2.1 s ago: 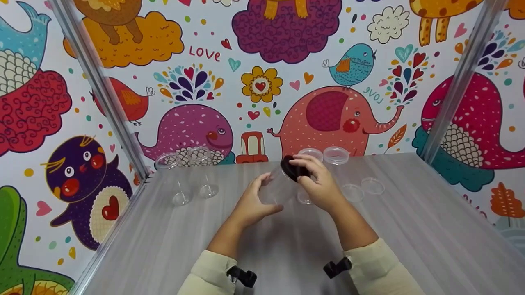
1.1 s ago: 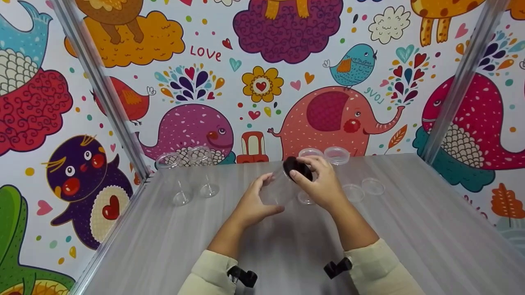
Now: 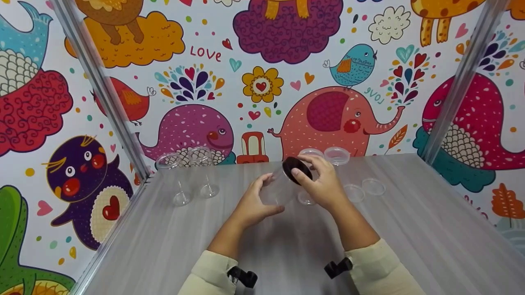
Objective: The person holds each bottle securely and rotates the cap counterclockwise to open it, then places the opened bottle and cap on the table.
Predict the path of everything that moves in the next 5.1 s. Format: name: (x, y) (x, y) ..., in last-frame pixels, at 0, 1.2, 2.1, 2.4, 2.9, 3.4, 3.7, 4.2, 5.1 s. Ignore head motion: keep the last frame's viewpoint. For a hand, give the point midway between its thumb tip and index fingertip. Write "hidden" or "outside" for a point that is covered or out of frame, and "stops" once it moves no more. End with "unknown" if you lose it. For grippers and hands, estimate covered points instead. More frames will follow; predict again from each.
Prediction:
wide clear plastic jar: (280, 185) (280, 186) (280, 186) (280, 186) (280, 186) (279, 184) (276, 182) (257, 176) (239, 177)
black lid with white liner: (297, 170) (298, 170) (297, 169) (297, 169) (299, 170) (302, 166) (303, 165) (312, 162) (369, 159)
right hand: (294, 168) (294, 168) (294, 172) (295, 169) (293, 171) (296, 168) (298, 166) (311, 162) (373, 156)

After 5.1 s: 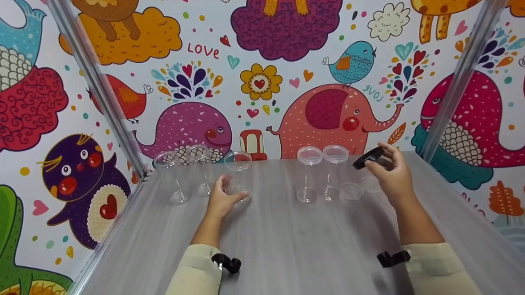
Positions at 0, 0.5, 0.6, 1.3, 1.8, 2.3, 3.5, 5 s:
black lid with white liner: (368, 157) (382, 165) (385, 167) (407, 182) (404, 187) (399, 187) (395, 187) (400, 187)
left hand: (237, 187) (235, 189) (234, 188) (230, 186) (228, 185) (227, 185) (239, 193) (303, 189)
right hand: (372, 154) (388, 164) (390, 166) (413, 184) (410, 190) (410, 191) (394, 171) (364, 159)

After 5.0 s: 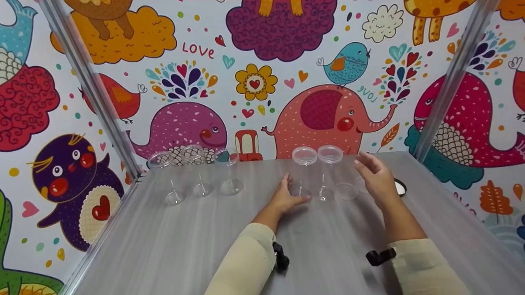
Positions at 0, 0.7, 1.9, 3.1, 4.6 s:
slim clear plastic bottle: (302, 177) (288, 175) (276, 170) (279, 174) (279, 174)
clear plastic screw cap: (304, 155) (291, 151) (297, 156) (301, 160) (301, 159)
left hand: (299, 189) (286, 186) (270, 184) (273, 187) (273, 188)
right hand: (358, 159) (348, 155) (300, 156) (301, 164) (301, 162)

